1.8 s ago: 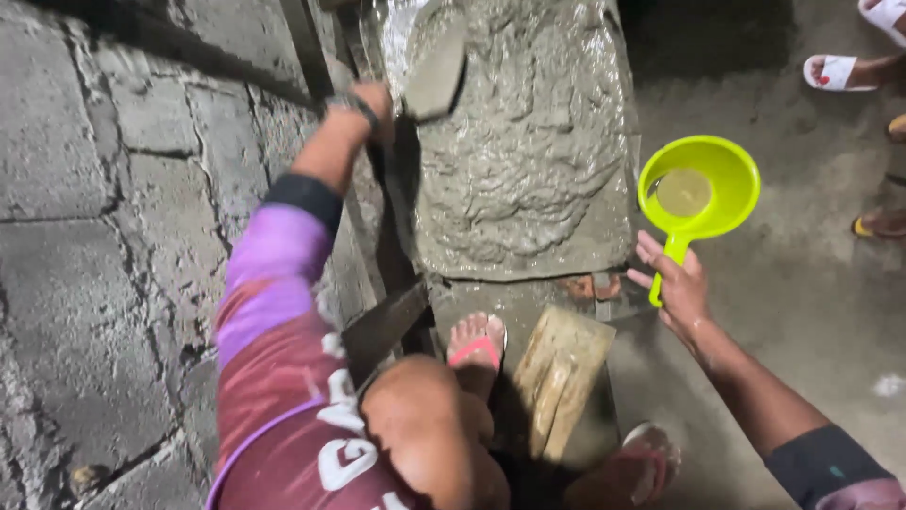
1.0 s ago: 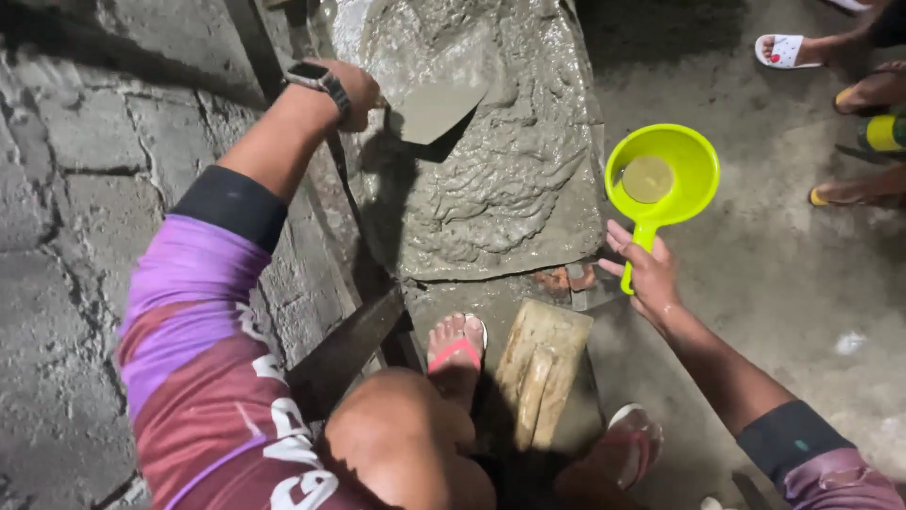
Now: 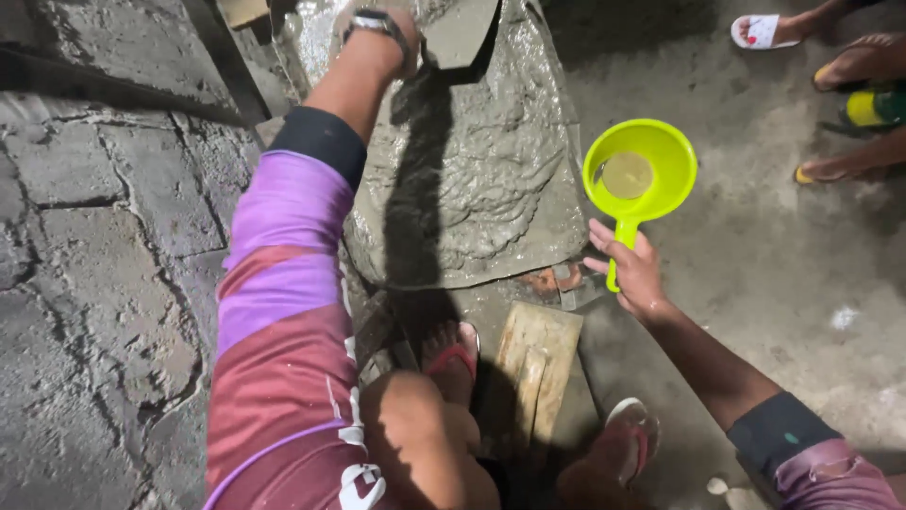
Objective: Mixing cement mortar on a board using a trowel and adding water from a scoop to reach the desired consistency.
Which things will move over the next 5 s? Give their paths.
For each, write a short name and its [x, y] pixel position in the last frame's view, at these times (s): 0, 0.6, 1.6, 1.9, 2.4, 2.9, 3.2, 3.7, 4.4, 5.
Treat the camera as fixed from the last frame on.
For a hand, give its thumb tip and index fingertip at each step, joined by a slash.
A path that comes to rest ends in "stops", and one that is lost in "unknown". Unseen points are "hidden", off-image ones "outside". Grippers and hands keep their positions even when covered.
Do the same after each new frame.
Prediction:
metal pointed trowel: [456, 34] [439, 106] [433, 65] [420, 78] [403, 101] [396, 47] [393, 107] [408, 82] [425, 75] [331, 58]
left hand: [405, 78]/[406, 69] [368, 116]/[366, 106] [388, 109]/[380, 102] [361, 100]/[358, 87] [344, 132]/[338, 121] [361, 137]/[356, 84] [331, 133]/[340, 99] [347, 125]/[344, 114] [376, 114]/[369, 105] [277, 112]/[279, 72]

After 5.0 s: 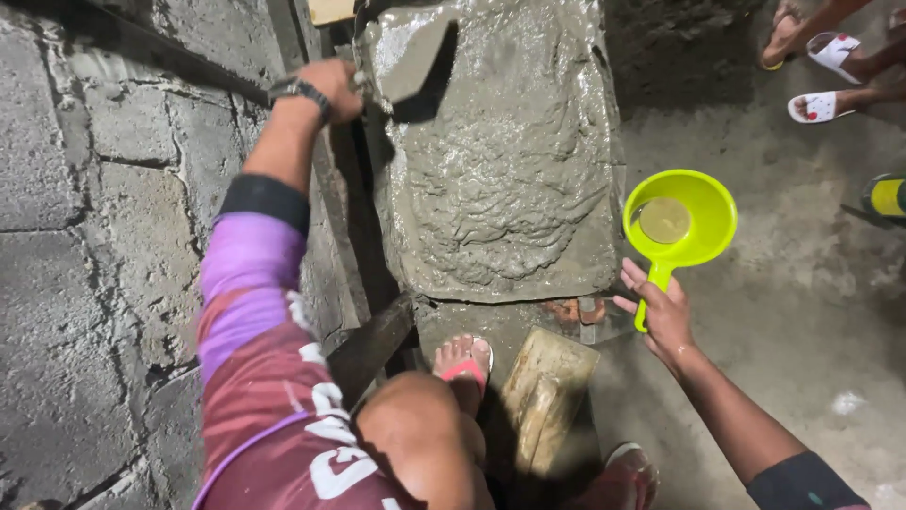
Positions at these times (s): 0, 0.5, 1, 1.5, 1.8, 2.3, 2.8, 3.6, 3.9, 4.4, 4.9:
metal pointed trowel: [408, 68] [425, 129] [444, 168] [431, 123] [420, 93] [439, 136] [445, 158] [449, 138] [440, 97] [460, 119] [425, 108]
left hand: [349, 108]/[357, 73] [380, 147]/[368, 151] [417, 222]/[405, 213] [393, 136]/[386, 142] [388, 118]/[377, 126] [409, 157]/[399, 159] [413, 179]/[402, 183] [422, 155]/[399, 177] [412, 122]/[387, 125] [426, 131]/[400, 146] [380, 114]/[358, 130]

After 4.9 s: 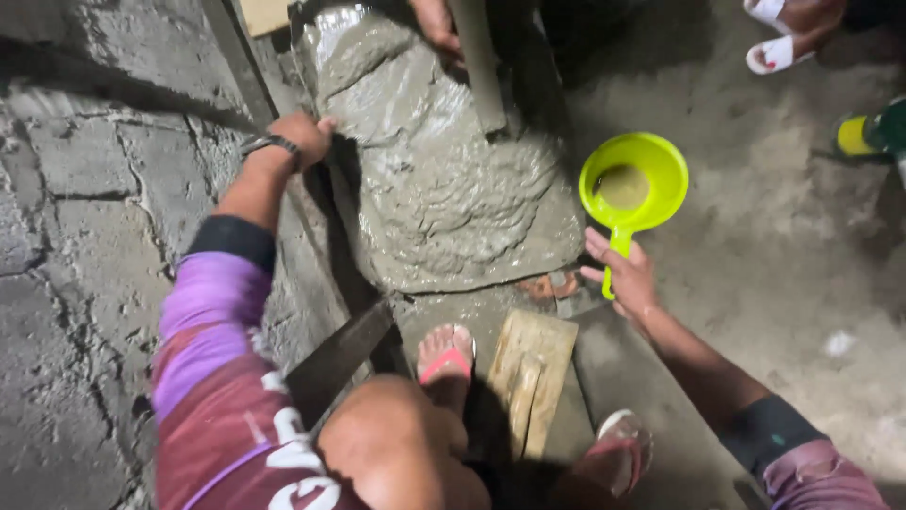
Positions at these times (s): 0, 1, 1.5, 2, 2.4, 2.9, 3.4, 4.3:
metal pointed trowel: [374, 108] [369, 132] [388, 119] [421, 109] [422, 112] [448, 97] [476, 95] [492, 88]
left hand: [328, 119]/[310, 138] [343, 126]/[306, 146] [311, 134]/[356, 115] [387, 111]/[369, 134] [388, 114]/[367, 136] [418, 97]/[392, 125] [454, 85]/[421, 101] [447, 81]/[467, 78]

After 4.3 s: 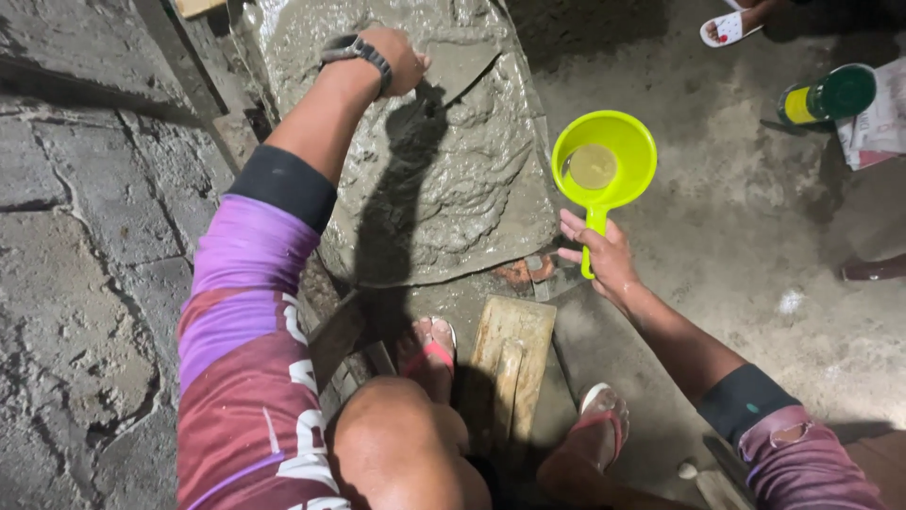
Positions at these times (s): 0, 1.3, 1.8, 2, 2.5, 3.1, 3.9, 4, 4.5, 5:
metal pointed trowel: [456, 65] [522, 171] [424, 161] [396, 148] [412, 135] [386, 59] [395, 39] [367, 35] [408, 112] [428, 157]
lime green plastic water scoop: [603, 170] [792, 133] [613, 162] [610, 164] stops
left hand: [407, 58]/[429, 54] [470, 180]/[437, 201] [385, 191]/[370, 206] [365, 169]/[344, 187] [369, 181]/[371, 171] [358, 84]/[326, 98] [371, 46]/[337, 59] [349, 55]/[316, 95] [371, 145]/[342, 159] [396, 187]/[363, 199]
right hand: [576, 223]/[576, 208] [739, 161]/[751, 158] [574, 229]/[577, 213] [570, 231]/[575, 210] [573, 224]/[578, 209] [574, 226]/[574, 211] [571, 224]/[575, 211] [573, 226]/[571, 213] stops

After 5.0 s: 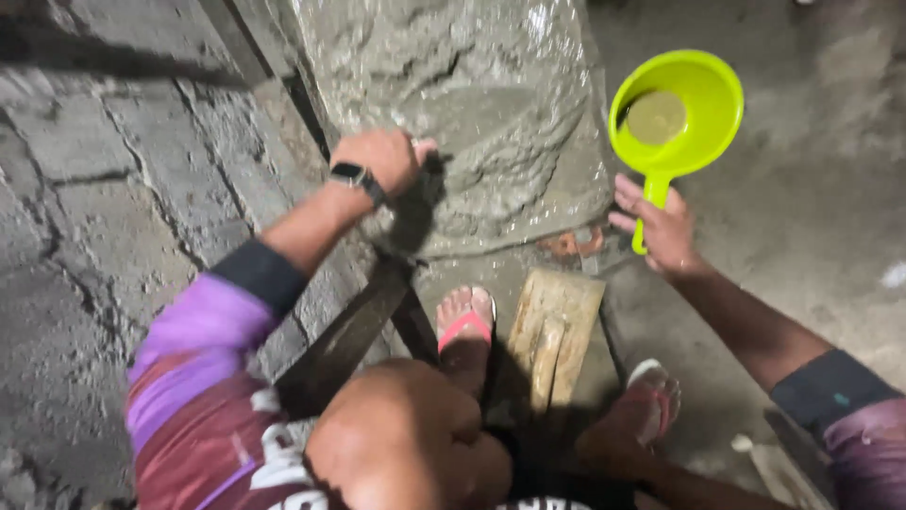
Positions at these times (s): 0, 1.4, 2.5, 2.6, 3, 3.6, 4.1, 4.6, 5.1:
metal pointed trowel: [467, 116] [424, 77] [386, 154] [387, 146] [384, 161] [370, 121] [369, 86] [385, 73] [386, 70]
left hand: [432, 151]/[400, 164] [393, 106]/[353, 136] [348, 190]/[324, 219] [351, 171]/[322, 192] [359, 189]/[317, 227] [341, 147]/[315, 184] [337, 107]/[327, 144] [354, 95]/[325, 133] [365, 94]/[329, 133]

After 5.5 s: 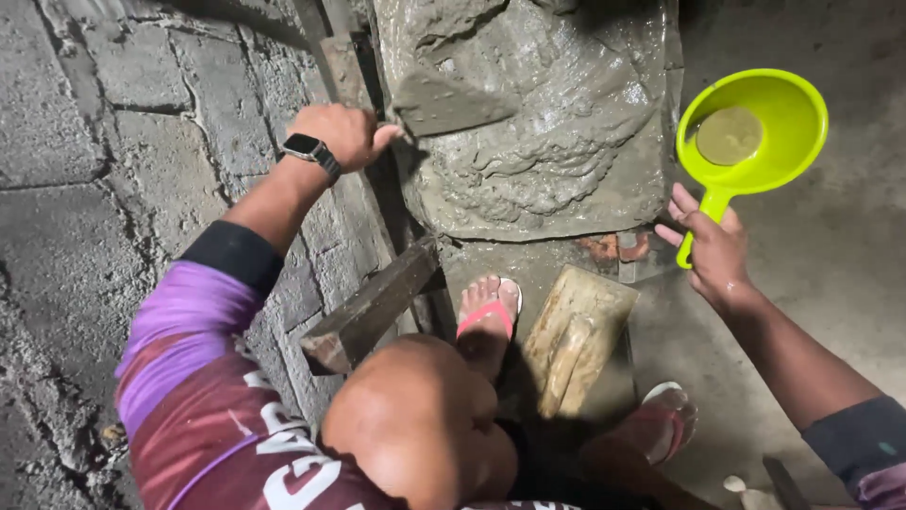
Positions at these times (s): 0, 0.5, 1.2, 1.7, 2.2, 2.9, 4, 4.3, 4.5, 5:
metal pointed trowel: [440, 106] [424, 38] [457, 162] [473, 158] [459, 120] [519, 130] [461, 158] [456, 165] [436, 140] [450, 177]
left hand: [402, 129]/[349, 155] [383, 69]/[349, 76] [430, 182]/[400, 213] [441, 166]/[411, 202] [427, 146]/[388, 166] [478, 158]/[439, 167] [427, 199]/[414, 208] [420, 190]/[399, 209] [406, 179]/[386, 198] [419, 208]/[398, 216]
right hand: [684, 214]/[698, 186] [685, 211]/[699, 185] [683, 217]/[697, 188] [682, 208]/[694, 189] [676, 215]/[686, 197] [677, 215]/[685, 196] [678, 217]/[685, 199] stops

